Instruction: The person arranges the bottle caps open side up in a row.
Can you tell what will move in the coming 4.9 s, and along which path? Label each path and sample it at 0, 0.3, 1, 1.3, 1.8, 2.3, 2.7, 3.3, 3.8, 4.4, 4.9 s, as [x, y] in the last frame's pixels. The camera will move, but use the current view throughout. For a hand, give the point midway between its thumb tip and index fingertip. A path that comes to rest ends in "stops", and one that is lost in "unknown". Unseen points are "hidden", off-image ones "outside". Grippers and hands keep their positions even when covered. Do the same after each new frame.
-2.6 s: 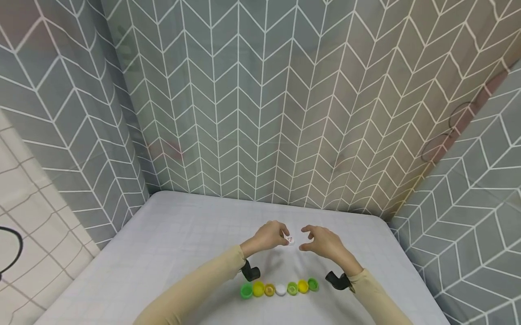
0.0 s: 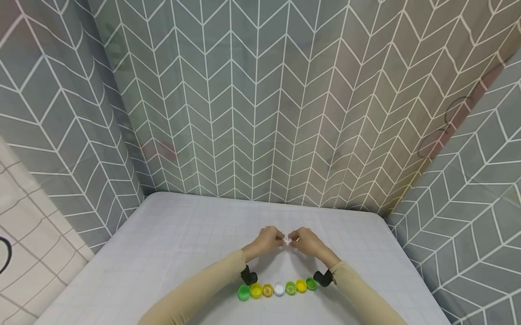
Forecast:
white bottle cap: [287, 239] [287, 238] [285, 239] [283, 246] [286, 249] [289, 248] [298, 246] [316, 255] [320, 273] [321, 282] [320, 284]
left hand: [284, 243] [284, 241] [280, 240] [278, 246] [280, 250] [284, 249] [293, 246] [311, 255] [318, 271] [318, 279] [318, 281]
right hand: [288, 244] [287, 240] [286, 240] [286, 247] [291, 252] [294, 250] [303, 248] [324, 260] [329, 274] [329, 282] [327, 285]

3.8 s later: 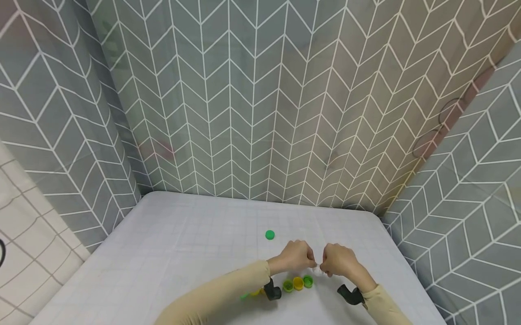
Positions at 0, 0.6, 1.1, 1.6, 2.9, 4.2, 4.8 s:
white bottle cap: [317, 271] [318, 280] stops
left hand: [315, 269] [315, 277] [315, 279] [316, 278] [283, 247] [265, 232] [267, 238]
right hand: [326, 272] [326, 280] [324, 283] [323, 280] [296, 245] [277, 231] [271, 235]

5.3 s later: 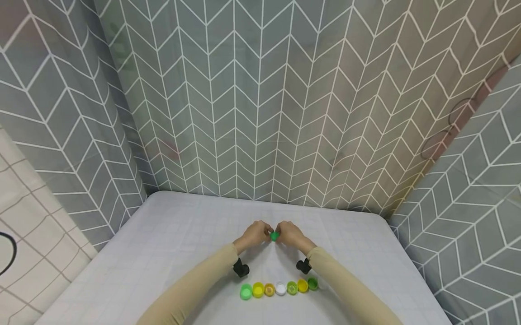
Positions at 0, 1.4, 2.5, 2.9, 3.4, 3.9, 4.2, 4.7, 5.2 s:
green bottle cap: [274, 236] [274, 228] [274, 239] [279, 239] [293, 239] [308, 245] [318, 252] [330, 266] [336, 278]
left hand: [270, 239] [272, 232] [269, 240] [274, 240] [287, 241] [303, 246] [314, 253] [326, 266] [333, 277]
right hand: [275, 240] [275, 231] [278, 241] [283, 241] [298, 242] [314, 249] [326, 257] [338, 271] [343, 282]

